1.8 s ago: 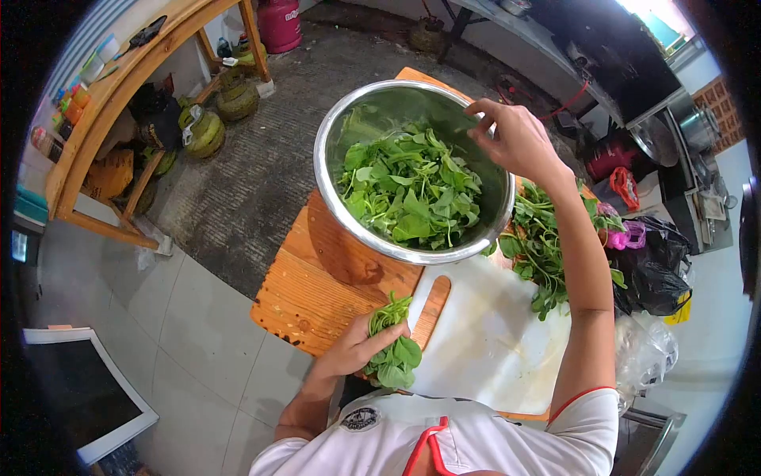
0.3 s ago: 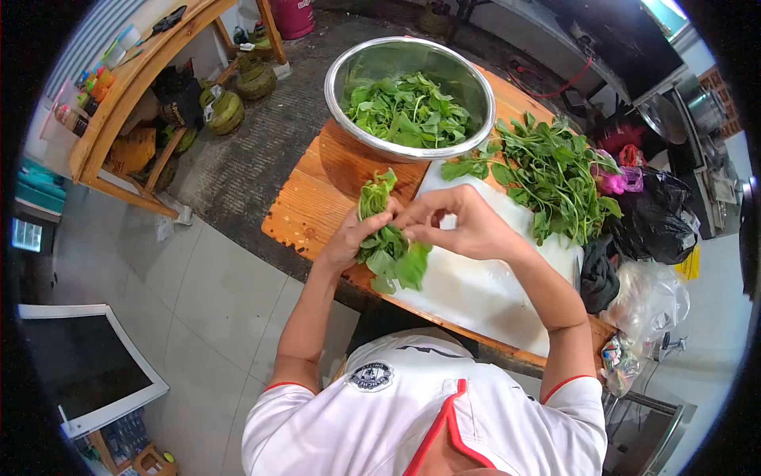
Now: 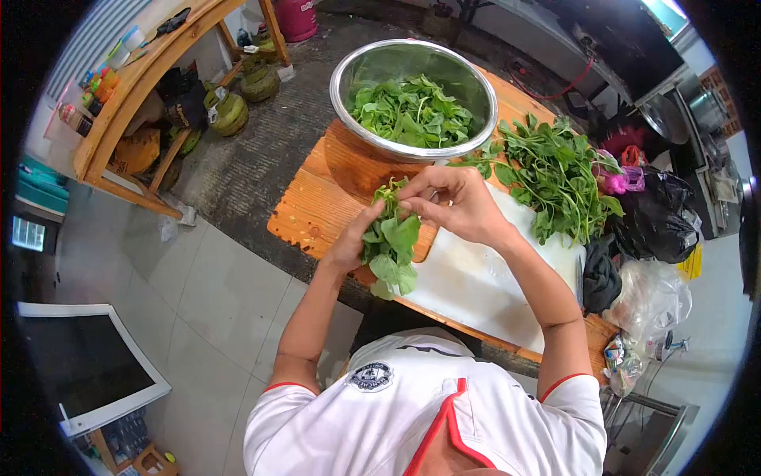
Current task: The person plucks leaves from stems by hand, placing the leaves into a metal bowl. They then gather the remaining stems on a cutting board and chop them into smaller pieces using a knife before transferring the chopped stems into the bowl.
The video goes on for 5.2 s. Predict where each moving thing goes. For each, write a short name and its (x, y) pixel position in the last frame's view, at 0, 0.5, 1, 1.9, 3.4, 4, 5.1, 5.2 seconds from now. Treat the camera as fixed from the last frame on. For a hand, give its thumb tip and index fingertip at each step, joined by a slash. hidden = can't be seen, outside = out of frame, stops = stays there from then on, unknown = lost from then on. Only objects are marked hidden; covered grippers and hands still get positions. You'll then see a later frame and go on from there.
left hand: (387, 208)/(407, 208) (405, 227)/(411, 203) (407, 232)/(411, 214) (394, 213)/(396, 238) unknown
right hand: (408, 203)/(406, 201) (397, 205)/(403, 198) (394, 218)/(376, 189) (436, 77)/(428, 69) (471, 119)/(459, 117) (449, 79)/(456, 88) (458, 64)/(453, 56) (459, 66)/(453, 59)

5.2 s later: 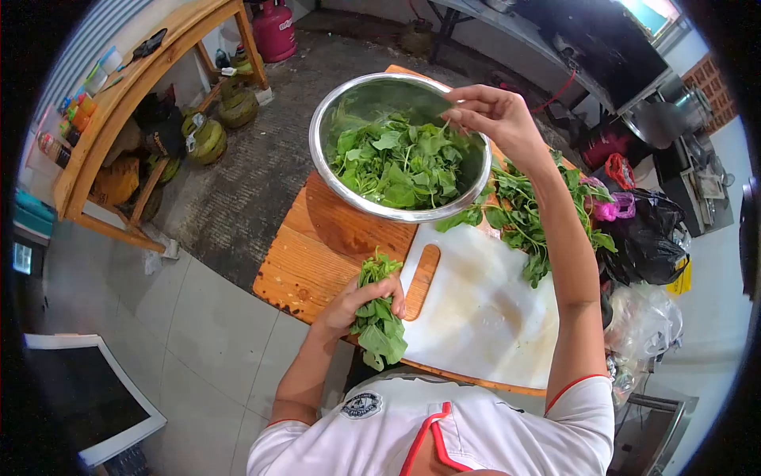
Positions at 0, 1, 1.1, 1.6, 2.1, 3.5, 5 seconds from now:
left hand: (386, 282)/(392, 303) (390, 278)/(400, 267) (389, 279)/(397, 264) (376, 272)/(384, 278) (384, 273)/(387, 289) (398, 297)/(397, 284) (397, 289)/(397, 291)
right hand: (454, 117)/(448, 107) (387, 266)/(391, 265) (383, 267)/(386, 266) (421, 179)/(418, 171) (456, 146)/(445, 143) (422, 298)/(407, 294) (426, 123)/(404, 97)

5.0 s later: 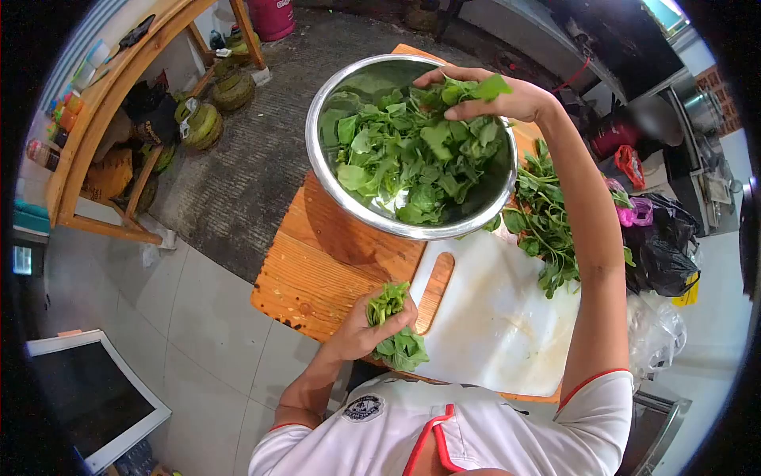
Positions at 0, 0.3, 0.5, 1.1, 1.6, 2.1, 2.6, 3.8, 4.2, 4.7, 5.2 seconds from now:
bunch of leafy green stems: (395, 326) (396, 325) (397, 326) (398, 325) (397, 326) (399, 328) (397, 328) (434, 333) (411, 328) (402, 316) (378, 306)
left hand: (410, 314)/(409, 315) (410, 314)/(411, 316) (411, 314)/(411, 317) (412, 313)/(411, 315) (411, 315)/(410, 317) (412, 316)/(412, 320) (406, 308)/(409, 317) (446, 309)/(454, 300) (422, 302)/(434, 290) (410, 305)/(413, 290) (393, 296)/(371, 298)
right hand: (448, 118)/(421, 85) (461, 107)/(436, 81) (468, 101)/(443, 87) (403, 162)/(378, 155) (404, 184)/(391, 158) (416, 149)/(407, 141) (414, 161)/(408, 152) (483, 335)/(477, 331) (468, 330)/(463, 326) (452, 269)/(445, 255) (476, 178)/(462, 166)

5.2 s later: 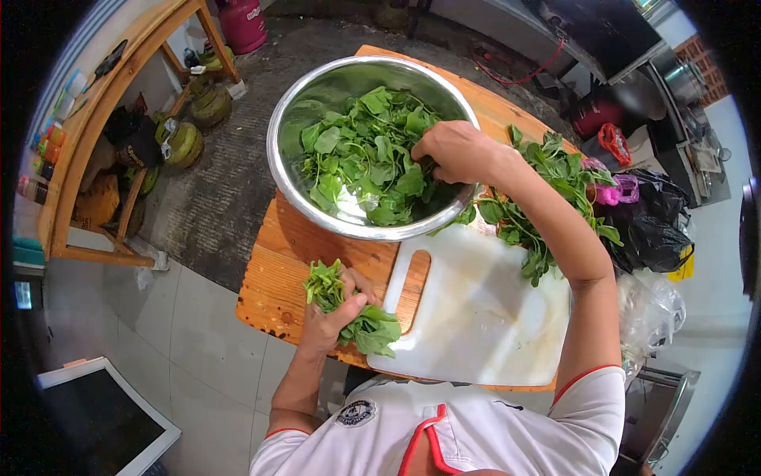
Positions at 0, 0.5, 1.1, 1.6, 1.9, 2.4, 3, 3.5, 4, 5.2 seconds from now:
bunch of leafy green stems: (351, 309) (356, 312) (356, 313) (356, 314) (355, 313) (386, 323) (372, 324) (374, 326) (376, 327) (369, 321)
leafy green sprig: hidden (435, 120) (449, 123) (418, 112) (448, 223) hidden hidden hidden hidden hidden
left hand: (365, 299)/(344, 302) (363, 287)/(363, 287) (359, 286)/(362, 285) (356, 283)/(363, 284) (353, 283)/(366, 281) (405, 318)/(401, 291) (381, 309)/(391, 308) (386, 310)/(383, 307) (389, 312)/(385, 307) (368, 289)/(379, 297)
right hand: (444, 172)/(428, 161) (460, 128)/(443, 108) (436, 137)/(423, 128) (435, 106)/(425, 95) (458, 195)/(444, 182) (416, 325)/(413, 321) (440, 181)/(414, 134) (379, 136)/(358, 118) (421, 91)/(400, 74) (362, 147)/(381, 140)

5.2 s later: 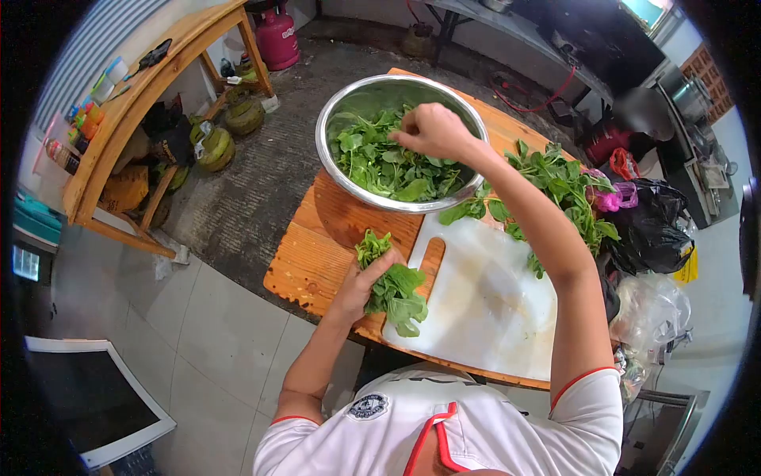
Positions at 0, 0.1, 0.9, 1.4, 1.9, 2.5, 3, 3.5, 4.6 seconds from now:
bunch of leafy green stems: (390, 283) (390, 284) (383, 268) (383, 279) (376, 274) (373, 270) (388, 279) (408, 287) (386, 291)
leafy green sprig: hidden hidden hidden hidden hidden (395, 114) (452, 137) hidden hidden
left hand: (391, 253)/(399, 263) (390, 252)/(398, 264) (389, 251)/(390, 247) (392, 264)/(394, 257) (371, 251)/(374, 267) (373, 245)/(378, 257) (378, 243)/(402, 244) (399, 250)/(423, 246) (394, 285)/(381, 277)
right hand: (392, 143)/(407, 140) (386, 166)/(403, 163) (414, 255)/(406, 235) (410, 282)/(385, 234) (361, 141)/(363, 136) (397, 124)/(407, 123) (454, 147)/(445, 143) (453, 233)/(459, 206) (456, 150)/(455, 140)

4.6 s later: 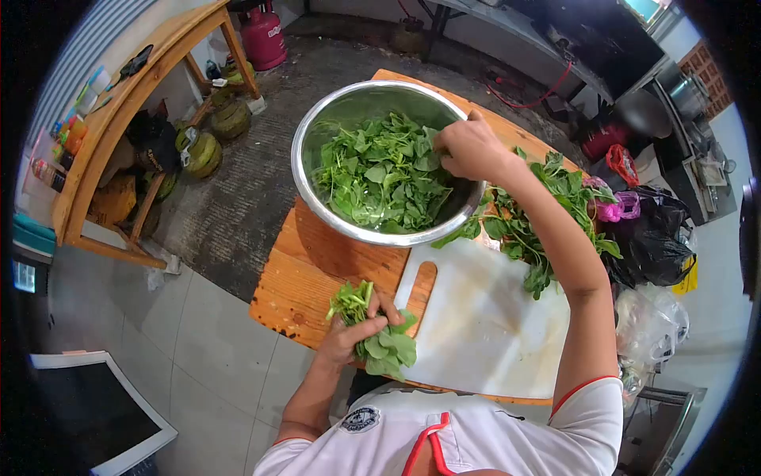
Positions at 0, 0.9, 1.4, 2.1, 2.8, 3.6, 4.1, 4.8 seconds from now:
bunch of leafy green stems: (373, 330) (380, 323) (376, 327) (373, 316) (396, 344) (364, 324) stops
leafy green sprig: hidden hidden hidden (434, 123) (422, 339) hidden hidden hidden
leafy green sprig: hidden hidden hidden hidden hidden hidden (420, 151) (435, 156)
left hand: (381, 324)/(367, 314) (381, 315)/(378, 291) (368, 304)/(377, 303) (372, 297)/(380, 297) (385, 328)/(391, 315) (363, 309)/(367, 303) stops
right hand: (449, 165)/(448, 154) (407, 316)/(406, 310) (433, 275)/(430, 263) (447, 104)/(436, 102) (445, 340)/(446, 334) (410, 163)/(396, 146) (423, 123)/(410, 121) (466, 115)/(459, 91)

